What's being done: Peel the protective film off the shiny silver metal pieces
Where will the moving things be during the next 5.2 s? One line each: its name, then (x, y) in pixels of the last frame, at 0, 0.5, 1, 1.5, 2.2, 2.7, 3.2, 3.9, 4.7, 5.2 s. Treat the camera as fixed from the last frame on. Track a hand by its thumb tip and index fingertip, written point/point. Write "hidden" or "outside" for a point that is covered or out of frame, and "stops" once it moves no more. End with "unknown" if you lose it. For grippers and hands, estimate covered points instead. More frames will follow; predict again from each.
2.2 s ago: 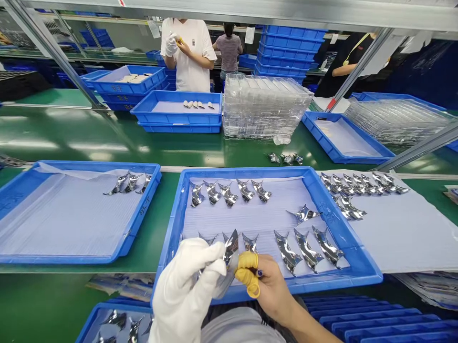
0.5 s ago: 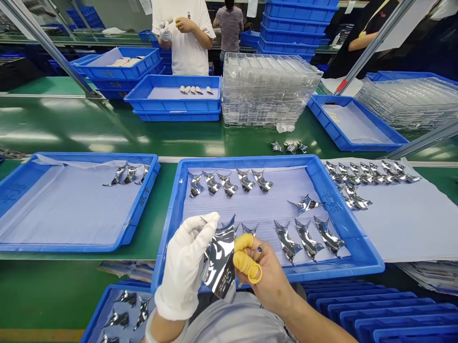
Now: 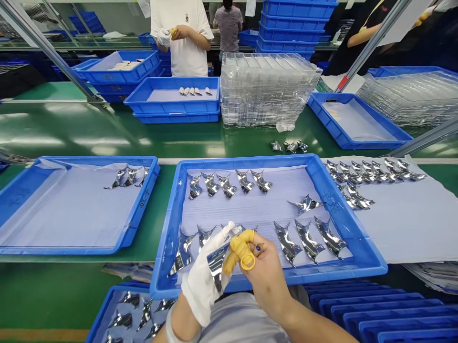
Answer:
shiny silver metal piece: (220, 259) (226, 254) (230, 243) (220, 243) (279, 179) stops
shiny silver metal piece: (306, 205) (306, 205) (306, 205) (306, 205) (309, 204) (311, 203) (267, 233) (224, 248) (238, 245) (231, 251)
right hand: (225, 239)/(235, 258) (235, 250)/(239, 261) (237, 252)/(248, 267) (235, 260)/(231, 272) (282, 189)/(281, 191) (291, 196)/(296, 192) (261, 226)/(267, 235) (246, 258)/(237, 270) (248, 251)/(247, 270) (239, 256)/(248, 273)

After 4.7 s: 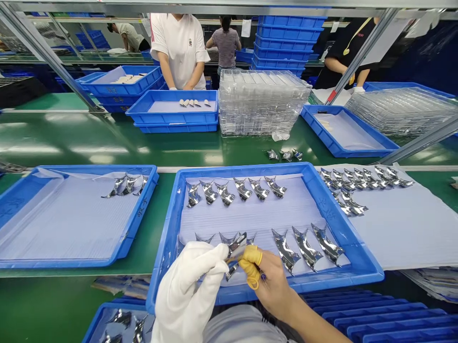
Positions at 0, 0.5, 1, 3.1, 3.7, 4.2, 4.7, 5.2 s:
shiny silver metal piece: (235, 251) (229, 256) (225, 281) (228, 266) (228, 262) (228, 262) (229, 265) (226, 278)
left hand: (216, 267)/(222, 255) (212, 250)/(211, 242) (216, 239)/(210, 237) (212, 233)/(210, 233) (208, 250)/(205, 244) (212, 252)/(214, 245) (208, 258)/(217, 255) (206, 263)/(216, 260)
right hand: (245, 258)/(244, 277) (237, 263)/(246, 280) (231, 257)/(236, 271) (235, 259)/(241, 273) (238, 266)/(245, 284) (249, 264)/(232, 257) (247, 272)/(226, 258) (240, 287)/(225, 291)

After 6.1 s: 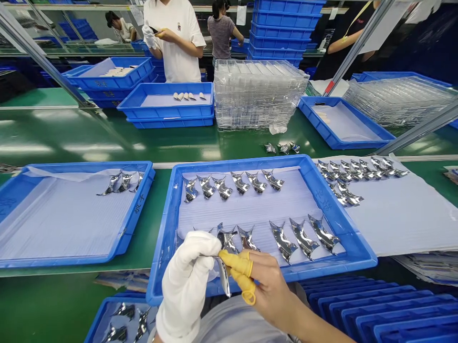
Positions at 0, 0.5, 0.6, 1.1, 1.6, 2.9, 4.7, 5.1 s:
shiny silver metal piece: (223, 271) (226, 259) (225, 258) (225, 263) (227, 251) (292, 178) stops
shiny silver metal piece: hidden hidden hidden hidden hidden (180, 260) (261, 233) (297, 220)
shiny silver metal piece: hidden hidden hidden hidden hidden (203, 251) (201, 257) (234, 229)
left hand: (207, 256)/(214, 252) (210, 253)/(217, 245) (208, 252)/(216, 243) (210, 254)/(216, 249) (213, 245)/(215, 234) unknown
right hand: (231, 268)/(212, 260) (236, 252)/(220, 246) (238, 255)/(221, 248) (239, 267)/(220, 262) (249, 244)/(240, 233) (294, 182)/(291, 182) (281, 224)/(273, 229) (315, 216)/(307, 224)

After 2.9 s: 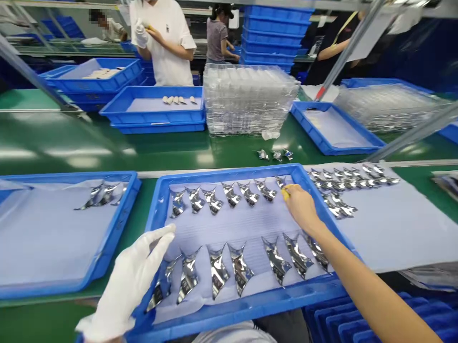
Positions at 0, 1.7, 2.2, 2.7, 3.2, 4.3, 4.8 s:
shiny silver metal piece: (160, 288) (249, 256) (286, 240) (291, 247) (266, 256) (370, 202) (358, 204)
shiny silver metal piece: (188, 274) (185, 281) (222, 249) hidden hidden (238, 262) (238, 262)
shiny silver metal piece: (218, 270) (218, 270) (226, 275) (248, 278) hidden (239, 266) (239, 266)
shiny silver metal piece: (240, 267) (240, 267) (240, 267) (264, 264) hidden (265, 260) (265, 260)
right hand: (285, 194)/(282, 194) (269, 251)/(262, 253) (306, 238)/(298, 244) (322, 252)/(305, 255) (293, 274)/(292, 286) (365, 209)/(360, 210) (362, 206)/(366, 208)

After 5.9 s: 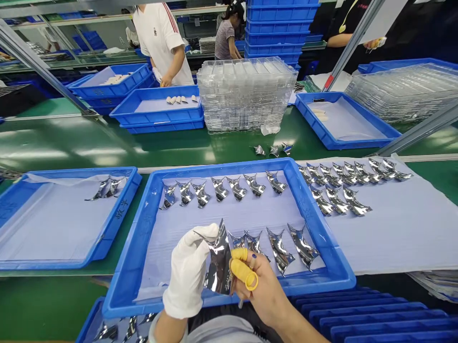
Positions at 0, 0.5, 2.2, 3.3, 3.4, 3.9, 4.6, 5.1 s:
shiny silver metal piece: (219, 259) (230, 251) (376, 207) stops
shiny silver metal piece: hidden hidden (220, 265) (236, 245) (232, 248) (231, 261) (229, 272) (226, 279)
left hand: (213, 237)/(210, 233) (215, 248)/(215, 230) (215, 246)/(215, 247) (226, 249)/(214, 222) (230, 252)/(213, 222) (205, 251)/(209, 248) (209, 261)/(211, 252) (209, 265)/(217, 261)
right hand: (231, 259)/(238, 276) (243, 257)/(242, 265) (341, 219)/(330, 218) (244, 264)/(248, 283) (243, 270)/(242, 289) (253, 279)/(233, 280) (253, 270)/(239, 248) (245, 289)/(225, 273)

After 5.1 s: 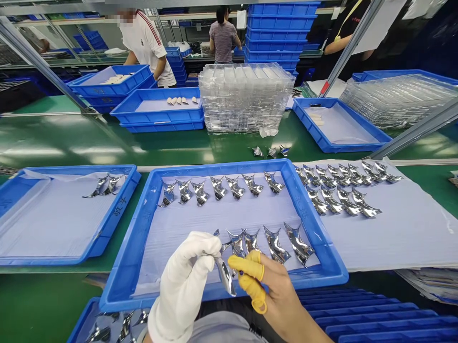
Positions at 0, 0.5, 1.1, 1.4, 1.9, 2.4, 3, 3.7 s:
shiny silver metal piece: (225, 270) (225, 276) (228, 273) (229, 274) (229, 276) (229, 273) (232, 266) (236, 256)
left hand: (209, 254)/(217, 250) (210, 259)/(218, 252) (212, 256)/(220, 250) (214, 257)/(222, 251) (218, 252)/(224, 245) (219, 249)/(224, 244) (218, 249)/(222, 242) (216, 242)/(220, 236)
right hand: (243, 277)/(224, 263) (234, 280)/(220, 300) (241, 272)/(222, 273) (240, 276)/(227, 291) (238, 270)/(225, 281) (237, 265)/(223, 272) (241, 266)/(231, 252) (252, 271)/(240, 267)

